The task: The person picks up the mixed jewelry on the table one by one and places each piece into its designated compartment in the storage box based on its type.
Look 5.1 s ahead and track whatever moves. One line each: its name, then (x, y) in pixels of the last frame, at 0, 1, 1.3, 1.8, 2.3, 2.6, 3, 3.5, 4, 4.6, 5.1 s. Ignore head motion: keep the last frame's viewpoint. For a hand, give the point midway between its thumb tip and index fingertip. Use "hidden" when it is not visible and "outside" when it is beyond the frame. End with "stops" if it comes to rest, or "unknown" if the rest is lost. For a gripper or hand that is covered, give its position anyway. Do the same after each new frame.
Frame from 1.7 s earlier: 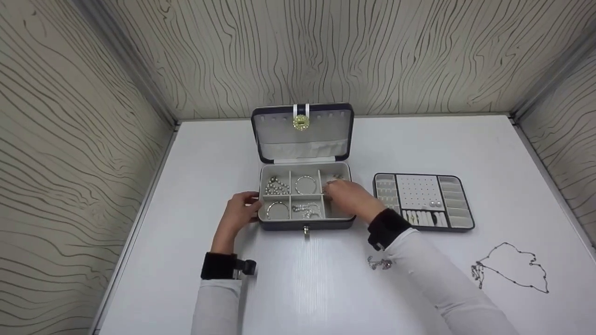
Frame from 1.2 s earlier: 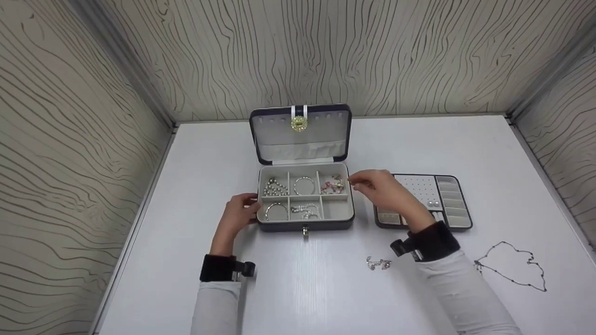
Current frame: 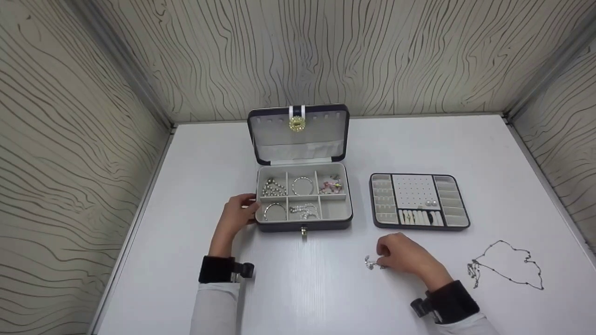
short silver chain necklace: (374, 263) (377, 260) (377, 254) (376, 242) (382, 223) (380, 206) (382, 200) (375, 199) (391, 193) (399, 183) (399, 167)
right hand: (385, 267) (385, 259) (383, 251) (382, 237) (385, 223) (386, 207) (388, 191) (388, 191) (399, 197) (406, 176) (414, 166)

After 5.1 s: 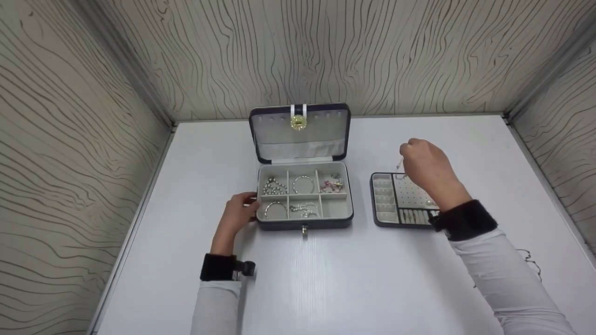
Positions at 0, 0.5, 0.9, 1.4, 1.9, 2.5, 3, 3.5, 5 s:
short silver chain necklace: (400, 167) (393, 169) (379, 167) (363, 166) (359, 168) (356, 169) (352, 169) (348, 168) (321, 139)
left hand: (267, 206) (267, 206) (265, 197) (296, 174) (302, 164) (300, 167) stops
right hand: (415, 165) (399, 168) (385, 161) (371, 157) (365, 159) (362, 161) (358, 162) (353, 161) (329, 139)

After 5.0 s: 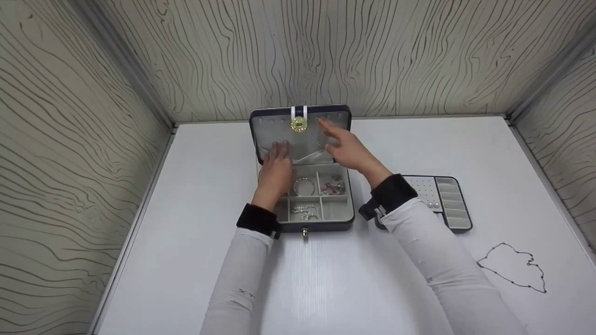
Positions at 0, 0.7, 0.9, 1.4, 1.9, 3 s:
short silver chain necklace: (322, 141) (319, 139) (317, 137) (316, 135) (316, 135) (316, 130)
right hand: (330, 141) (328, 138) (328, 139) (330, 138) (331, 138) (350, 154)

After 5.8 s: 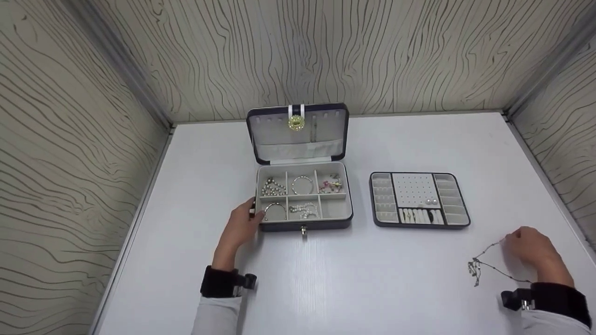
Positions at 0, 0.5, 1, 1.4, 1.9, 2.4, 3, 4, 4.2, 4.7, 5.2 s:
long dark beaded necklace with pendant: hidden (504, 254) (495, 220) (492, 219) (463, 192) (417, 176) (376, 143) (356, 135) (356, 134) (353, 124) (333, 126)
left hand: (268, 211) (268, 212) (268, 211) (268, 211) (268, 211) (269, 211) (267, 203) (299, 166) (299, 162) (300, 161) (301, 169)

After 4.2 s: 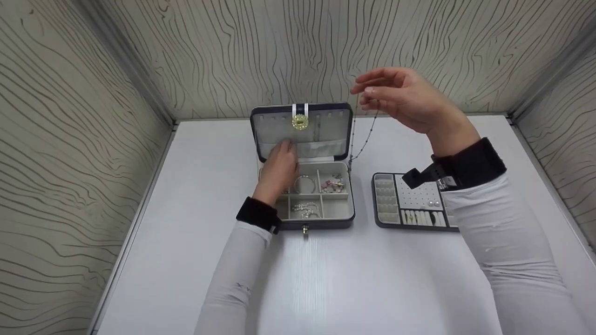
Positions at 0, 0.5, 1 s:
long dark beaded necklace with pendant: (361, 135) (358, 124) (338, 126)
right hand: (367, 98) (363, 91) (356, 72)

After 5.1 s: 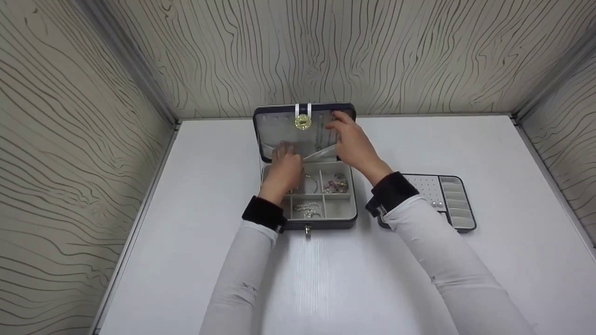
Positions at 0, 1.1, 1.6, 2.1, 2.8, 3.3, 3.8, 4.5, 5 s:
left hand: (307, 174) (307, 167) (307, 166) (302, 165) (281, 183) (261, 195) (268, 201) stops
right hand: (341, 140) (347, 143) (346, 140) (356, 133) (395, 164) (448, 180) (473, 200) (476, 220) (474, 219)

